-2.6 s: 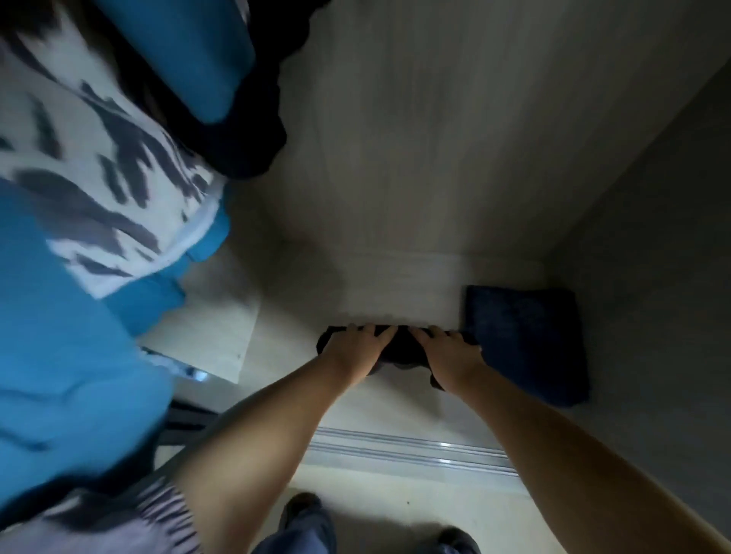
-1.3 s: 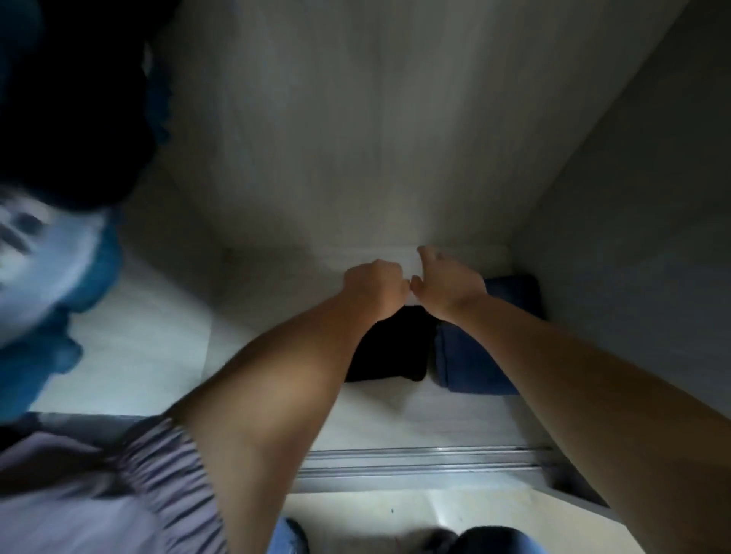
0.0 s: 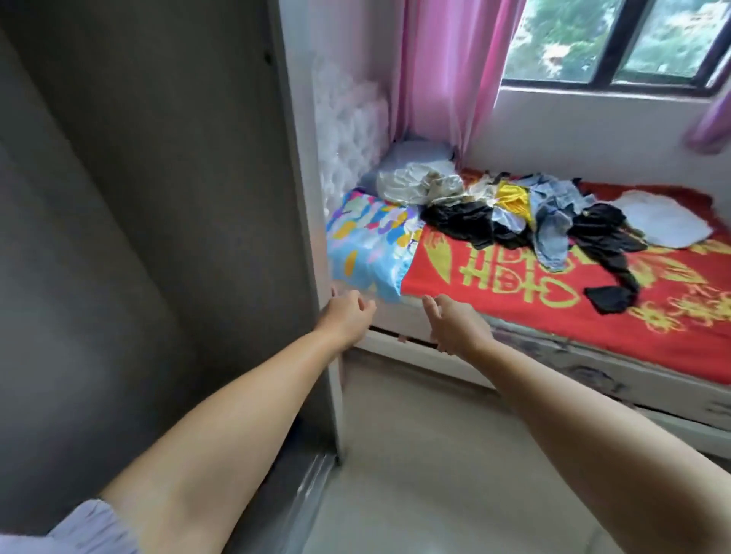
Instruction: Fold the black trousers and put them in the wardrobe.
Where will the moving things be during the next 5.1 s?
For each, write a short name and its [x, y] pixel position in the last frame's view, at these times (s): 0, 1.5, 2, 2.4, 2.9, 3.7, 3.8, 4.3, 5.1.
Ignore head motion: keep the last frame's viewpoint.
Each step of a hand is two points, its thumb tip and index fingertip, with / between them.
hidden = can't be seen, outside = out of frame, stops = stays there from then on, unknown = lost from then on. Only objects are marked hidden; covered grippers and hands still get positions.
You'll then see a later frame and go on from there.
black trousers with metal eyelets: [603, 242] [603, 242] [603, 242] [603, 242] [611, 249] [617, 225] [613, 229] [612, 209] [627, 198]
left hand: [372, 301]/[364, 316] [621, 231]/[606, 240] [628, 245]/[621, 251] [616, 280]/[616, 284] [610, 307]/[615, 303] [616, 201]/[619, 203] [631, 192]/[633, 195] [651, 142]/[654, 144] [654, 135]/[660, 134]
right hand: [426, 296]/[431, 316] [682, 251]/[688, 267] [685, 256]/[689, 263] [645, 278]/[644, 278] [643, 285]/[636, 279] [644, 226]/[623, 221] [649, 225]/[631, 224] [634, 190]/[638, 190] [669, 173]/[673, 173]

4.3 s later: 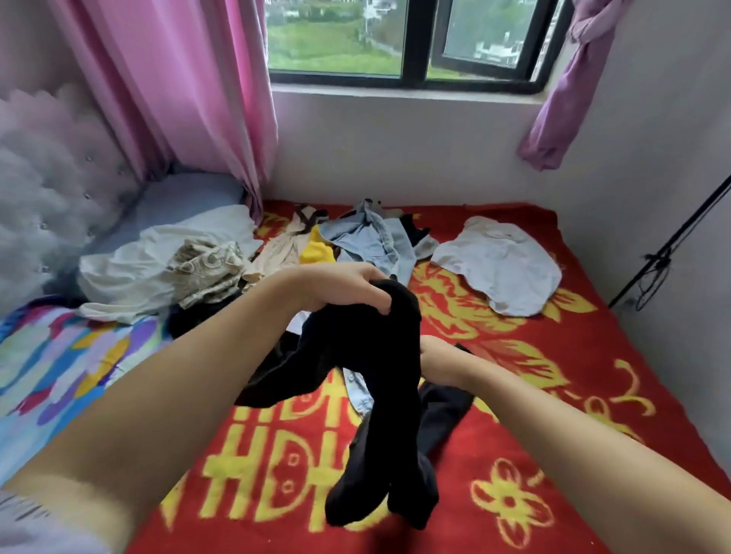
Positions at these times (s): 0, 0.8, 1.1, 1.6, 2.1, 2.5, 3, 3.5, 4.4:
black trousers with metal eyelets: [383, 383] [402, 354] [362, 341] [362, 448] [434, 458] [439, 472] [476, 468] [458, 463] [432, 469]
left hand: [387, 311]/[394, 316] [397, 280]/[406, 283] [322, 240]/[331, 237] [279, 381]/[267, 390] [377, 423]/[384, 418] [431, 512]/[403, 494] [439, 511]/[445, 491] [399, 485]/[409, 485] [361, 473]/[372, 464]
right hand: [404, 363]/[407, 370] [455, 330]/[458, 337] [432, 312]/[432, 318] [418, 414]/[419, 420] [508, 429]/[501, 424] [512, 482]/[536, 479] [578, 475]/[592, 460] [430, 538]/[434, 536] [431, 412]/[429, 409]

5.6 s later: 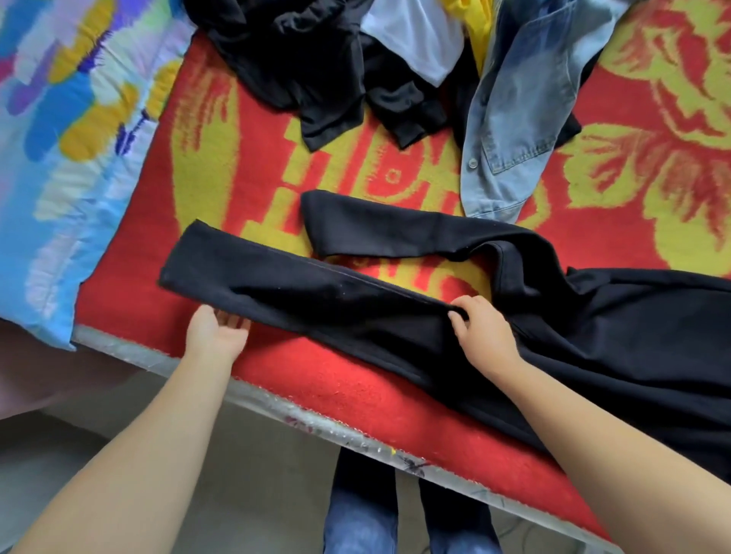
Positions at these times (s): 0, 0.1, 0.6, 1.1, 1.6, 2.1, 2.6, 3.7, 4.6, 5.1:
black trousers with metal eyelets: [514, 326] [510, 332] [512, 341] [511, 327] [449, 323] [487, 347] [549, 379] [551, 400] [538, 373] [514, 365]
left hand: [225, 296]/[229, 282] [207, 313]/[201, 313] [358, 219]/[352, 182] [274, 152]/[299, 138] [201, 282]/[233, 245] [425, 315]/[438, 307] [540, 341]/[538, 336] [590, 366]/[567, 338] [352, 327]/[342, 334] [309, 312]/[305, 305]
right hand: [453, 313]/[452, 304] [448, 319]/[445, 295] [528, 247]/[537, 216] [538, 209]/[537, 209] [396, 354]/[388, 336] [592, 276]/[564, 270] [709, 326]/[713, 314] outside [496, 423]/[503, 392] [497, 431]/[490, 414]

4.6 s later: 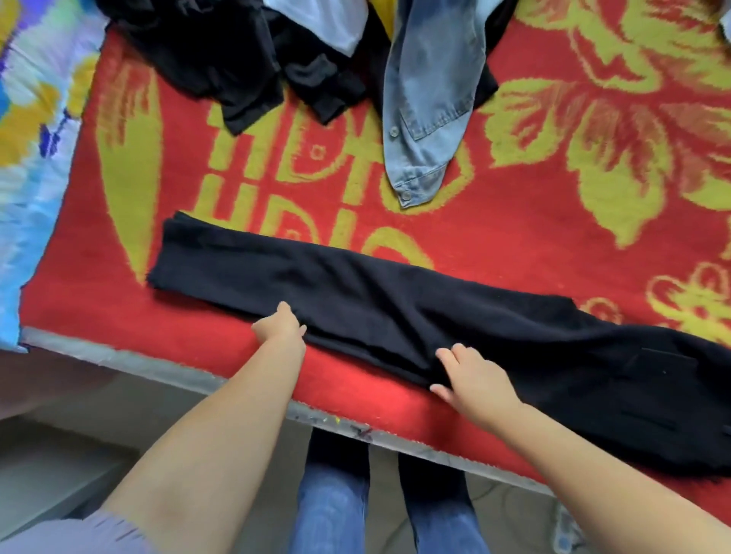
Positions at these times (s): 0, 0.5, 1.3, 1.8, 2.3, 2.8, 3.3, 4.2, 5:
black trousers with metal eyelets: [468, 331] [443, 326] [366, 300] [375, 314] [389, 304] [475, 333] [488, 344] [565, 364] [698, 410]
left hand: [287, 305]/[282, 313] [244, 295]/[244, 289] [172, 224]/[165, 247] [193, 244]/[179, 249] [160, 215]/[152, 223] [374, 341]/[374, 310] [309, 297]/[301, 285] [445, 341]/[429, 316] [644, 376]/[722, 361]
right hand: [430, 382]/[439, 353] [433, 390]/[429, 376] [284, 325]/[285, 300] [273, 340]/[266, 314] [267, 314]/[273, 286] [408, 304]/[418, 309] [388, 378]/[388, 337] [569, 361]/[600, 329] [667, 389]/[665, 369]

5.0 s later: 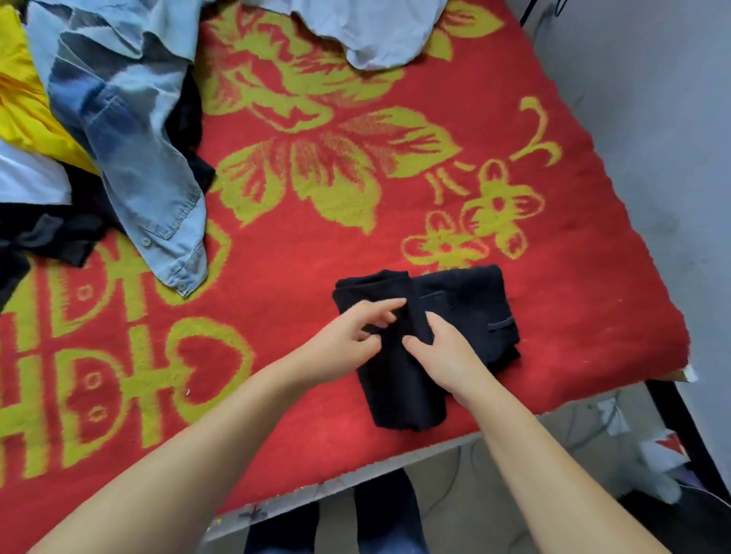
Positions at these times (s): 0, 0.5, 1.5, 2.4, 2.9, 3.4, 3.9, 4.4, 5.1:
black trousers with metal eyelets: [420, 337] [467, 315] [463, 332] [320, 173] hidden hidden hidden hidden outside
left hand: [373, 335]/[406, 296] [434, 318]/[440, 283] [426, 372]/[461, 345] [268, 222]/[310, 113] unknown
right hand: [401, 333]/[397, 318] [488, 310]/[515, 281] [456, 405]/[475, 350] [390, 216]/[348, 138] unknown

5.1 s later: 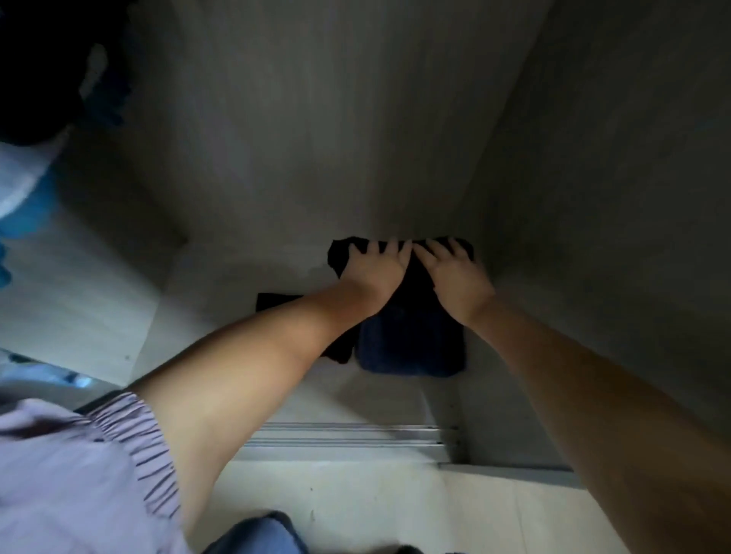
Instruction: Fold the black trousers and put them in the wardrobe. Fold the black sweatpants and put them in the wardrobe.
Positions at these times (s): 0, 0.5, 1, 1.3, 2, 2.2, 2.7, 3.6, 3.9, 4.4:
black trousers with metal eyelets: [407, 265] [418, 312] [415, 320] [415, 320] [415, 320] [415, 320] [415, 320] hidden hidden hidden
left hand: [394, 277]/[402, 236] [406, 342]/[417, 316] [401, 306]/[401, 291] [413, 161]/[405, 164] unknown
right hand: [432, 277]/[416, 240] [432, 346]/[426, 318] [439, 324]/[435, 299] [455, 184]/[465, 188] outside unknown

